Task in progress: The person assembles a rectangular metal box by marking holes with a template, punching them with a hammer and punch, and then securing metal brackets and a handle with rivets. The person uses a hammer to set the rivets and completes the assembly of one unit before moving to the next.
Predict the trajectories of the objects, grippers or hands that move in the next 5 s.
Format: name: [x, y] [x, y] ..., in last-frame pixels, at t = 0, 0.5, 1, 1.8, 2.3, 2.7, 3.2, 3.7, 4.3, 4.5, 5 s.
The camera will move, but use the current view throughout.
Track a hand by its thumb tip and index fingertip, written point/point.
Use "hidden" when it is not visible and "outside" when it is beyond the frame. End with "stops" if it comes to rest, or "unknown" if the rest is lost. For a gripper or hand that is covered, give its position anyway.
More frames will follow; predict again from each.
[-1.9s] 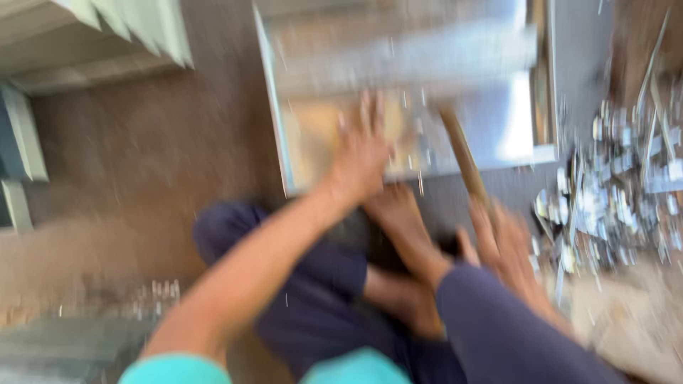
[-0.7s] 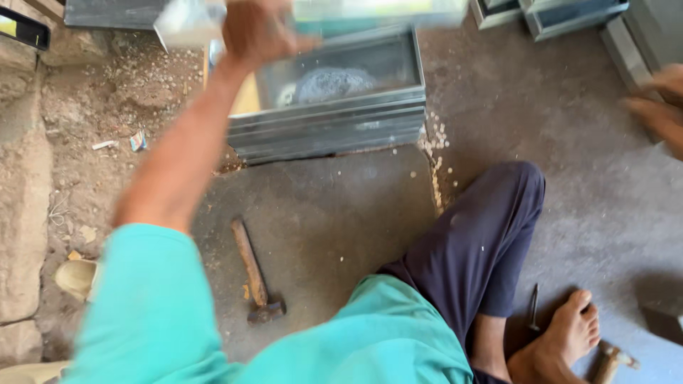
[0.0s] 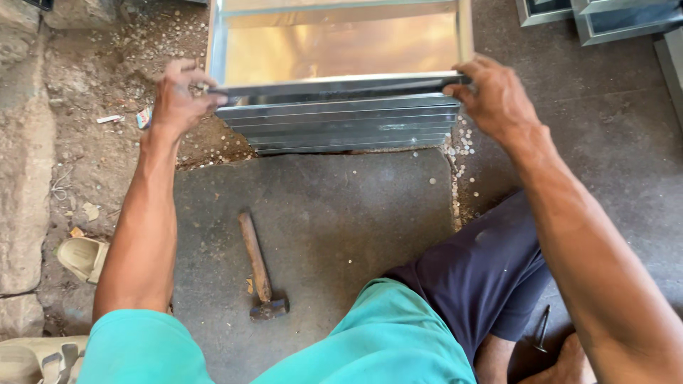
metal tray with gold-toned interior: [341, 45] [336, 37] [273, 37] [273, 37] [273, 37] hidden hidden hidden hidden hidden hidden
wooden-handled ball-peen hammer: [595, 374] [595, 374] [595, 374] [595, 374] [595, 374] [595, 374] [595, 374] [595, 374] outside outside outside
left hand: [227, 108]/[218, 94] [233, 97]/[222, 79] [509, 226]/[514, 220] outside outside [633, 248]/[640, 241] [605, 263]/[609, 256] outside outside outside outside
right hand: [447, 95]/[451, 79] [470, 86]/[481, 61] unknown

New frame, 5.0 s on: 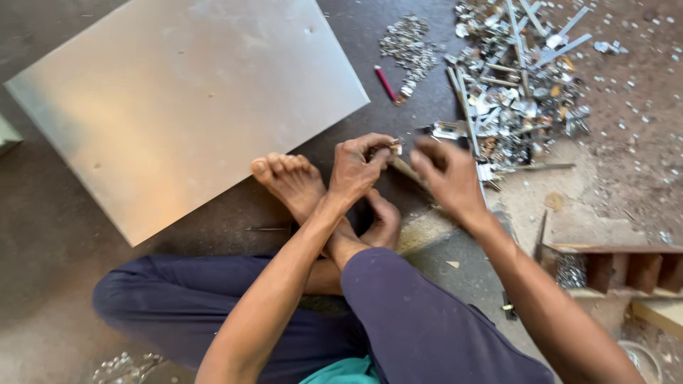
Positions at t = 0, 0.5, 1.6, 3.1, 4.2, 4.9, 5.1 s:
wooden-handled ball-peen hammer: [408, 171] [430, 202] [360, 223] stops
sliding latch bolt with hasp: hidden hidden hidden [382, 90] [272, 109] [247, 177] [232, 147]
small steel guide bracket: hidden hidden hidden [178, 122] [257, 132] [240, 156] [235, 130]
small steel guide bracket: hidden hidden hidden [204, 132] [187, 137] [246, 195] [220, 165]
small steel latch staple: hidden hidden hidden hidden [218, 139] [191, 171] [183, 181]
left hand: [390, 151]/[394, 136] [363, 150]/[368, 144] [417, 143]/[425, 131] [179, 150]/[167, 133] [217, 129]/[207, 113] [203, 149]/[196, 126] [188, 181]/[170, 163]
right hand: [418, 167]/[425, 148] [449, 229]/[450, 219] [468, 197]/[472, 194] [292, 138]/[295, 140] [290, 122]/[285, 130] [271, 171]/[268, 179] [264, 157]/[253, 163]

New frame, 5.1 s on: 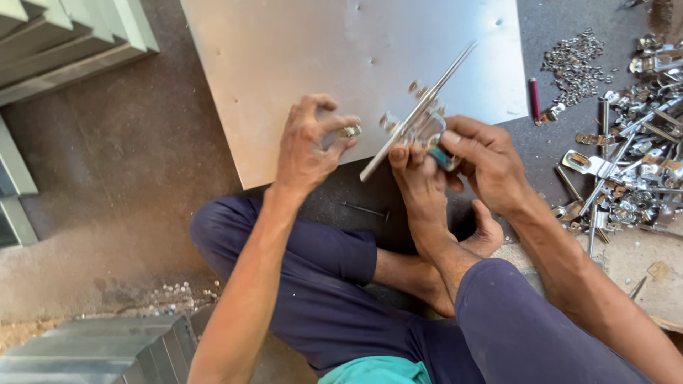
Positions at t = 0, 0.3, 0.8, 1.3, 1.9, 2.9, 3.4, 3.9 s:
sliding latch bolt with hasp: [418, 115] [394, 96] [389, 106] [371, 114] [370, 113] [373, 112] stops
pink marker: [535, 100] [535, 100] [535, 100] [535, 100] [535, 100] [543, 79] [412, 117] [394, 128]
small steel guide bracket: [426, 98] [404, 78] [397, 92] [367, 100] [363, 100] [361, 66] stops
small steel guide bracket: [396, 129] [365, 105] [362, 115] [369, 136] [370, 133] [370, 129] stops
small steel latch staple: [351, 131] [390, 135] [394, 137] [403, 123] [401, 122] [399, 108] stops
left hand: [354, 133]/[353, 110] [386, 141]/[373, 121] [378, 156]/[382, 143] [357, 148]/[354, 131] [355, 130]/[351, 121] [368, 125]/[353, 45] [370, 120]/[354, 46] [371, 119]/[353, 45]
right hand: [452, 136]/[429, 138] [416, 128]/[398, 118] [409, 137]/[390, 127] [400, 120]/[392, 104] [402, 127]/[385, 100] [540, 92]/[557, 69] [404, 121]/[403, 111] [381, 135]/[379, 122]

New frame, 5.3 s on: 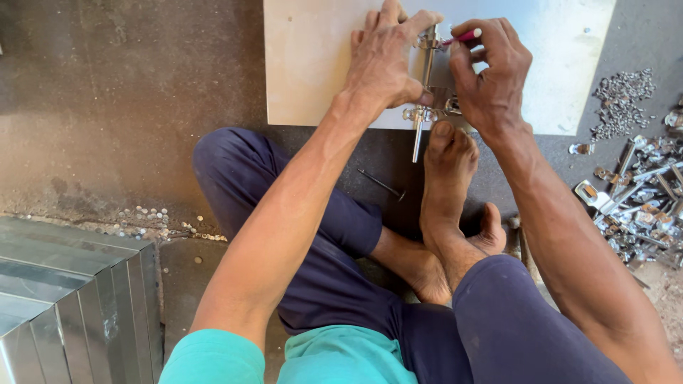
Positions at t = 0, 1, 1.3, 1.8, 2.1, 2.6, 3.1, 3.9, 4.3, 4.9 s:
plain silver sheet-metal panel: [432, 53] [432, 53] [432, 53] [432, 53] [432, 53] [432, 53] [432, 53] [432, 53] [462, 75] [470, 76]
sliding latch bolt with hasp: [424, 94] [423, 95] [428, 93] [413, 100] [420, 96] [420, 96] [420, 96] [364, 145] [395, 167] [395, 167]
pink marker: [462, 38] [501, 46] [493, 112] [468, 118] [478, 128] [484, 116] [511, 133] [494, 168] stops
small steel guide bracket: [419, 114] [417, 117] [419, 113] [365, 168] stops
small steel latch staple: [464, 104] [464, 104] [464, 104] [464, 104] [467, 107] [464, 106] [464, 105] [520, 165] [538, 160] [538, 160]
left hand: [424, 105]/[436, 18] [422, 104]/[433, 21] [422, 104]/[435, 18] [417, 88]/[414, 77] [461, 119]/[473, 93] [456, 119]/[462, 98] [446, 114]/[455, 75] [393, 179]/[406, 161] [339, 95]/[349, 101] [361, 136]/[369, 127]
right hand: [463, 45]/[458, 36] [482, 58]/[477, 52] [499, 109]/[485, 109] [458, 127]/[463, 114] [484, 131]/[486, 120] [480, 120]/[485, 110] [498, 140]/[504, 128] [524, 175]/[533, 168] [604, 113]/[594, 128] [575, 131]/[565, 142]

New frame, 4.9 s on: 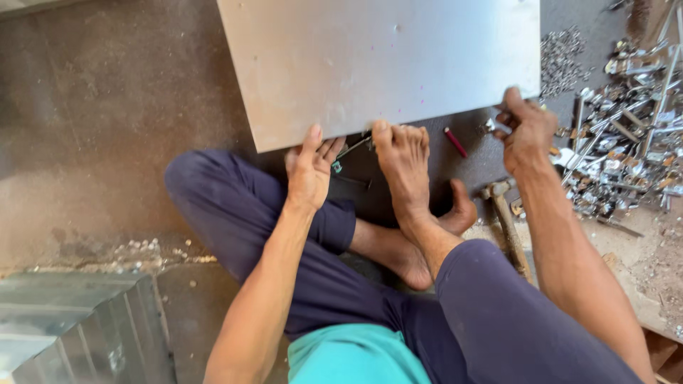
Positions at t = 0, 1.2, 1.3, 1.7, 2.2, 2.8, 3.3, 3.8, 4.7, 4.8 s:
wooden-handled ball-peen hammer: [507, 226] [530, 214] [516, 188] [492, 140] [517, 152] [512, 146] [553, 144] [583, 127] outside outside
plain silver sheet-metal panel: [384, 53] [398, 70] stops
flat-headed steel punch: [352, 180] [393, 104] [390, 99] [391, 93] [406, 83] [415, 92] [457, 67] [449, 78] stops
left hand: [314, 130]/[321, 122] [394, 108]/[391, 98] [396, 107]/[393, 94] [389, 100]/[392, 80] [406, 97]/[408, 83] [419, 96]/[426, 79] [446, 80]/[457, 58] [457, 86]/[462, 61] [452, 89]/[460, 62] [450, 89]/[460, 63]
right hand: [513, 89]/[508, 101] [528, 258]/[534, 244] [517, 248]/[524, 227] [508, 197]/[508, 196] [511, 214]/[514, 216] [512, 201]/[517, 203] [531, 211]/[533, 220] [550, 201]/[550, 208] [591, 222]/[571, 219] [573, 210]/[561, 214]

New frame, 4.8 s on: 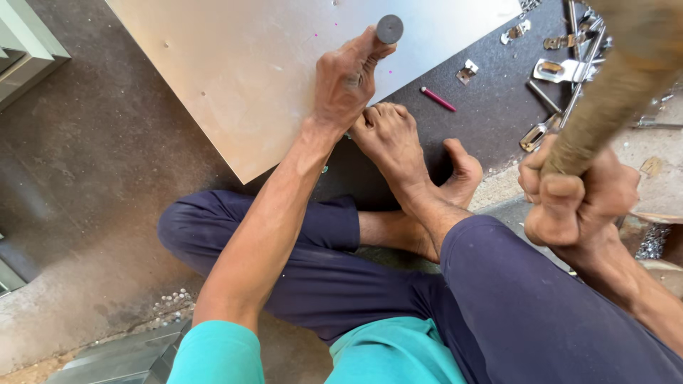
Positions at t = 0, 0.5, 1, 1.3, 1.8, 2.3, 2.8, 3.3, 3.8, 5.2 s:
wooden-handled ball-peen hammer: [608, 91] [473, 89] [499, 91] [466, 89] [554, 9] [402, 65] [368, 78] [363, 66] [431, 44] [489, 164]
flat-headed steel punch: [386, 37] [370, 43] [385, 54] [394, 55] [136, 114] [175, 81] [272, 31] [297, 33] [298, 17] hidden
left hand: [385, 51]/[381, 20] [377, 46]/[381, 30] [387, 62]/[386, 43] [391, 63]/[394, 42] [181, 93]/[181, 82] [175, 88]/[175, 72] [284, 36]/[278, 23] [305, 43]/[296, 27] [311, 32]/[310, 24] [311, 177]/[293, 153]
right hand: [531, 160]/[528, 162] [499, 156]/[503, 169] [516, 161]/[520, 168] [503, 156]/[506, 162] [500, 33]/[527, 34] [435, 118]/[445, 107] [405, 126]/[419, 128] [413, 119]/[434, 125] [439, 114]/[460, 117] [490, 127]/[497, 107]

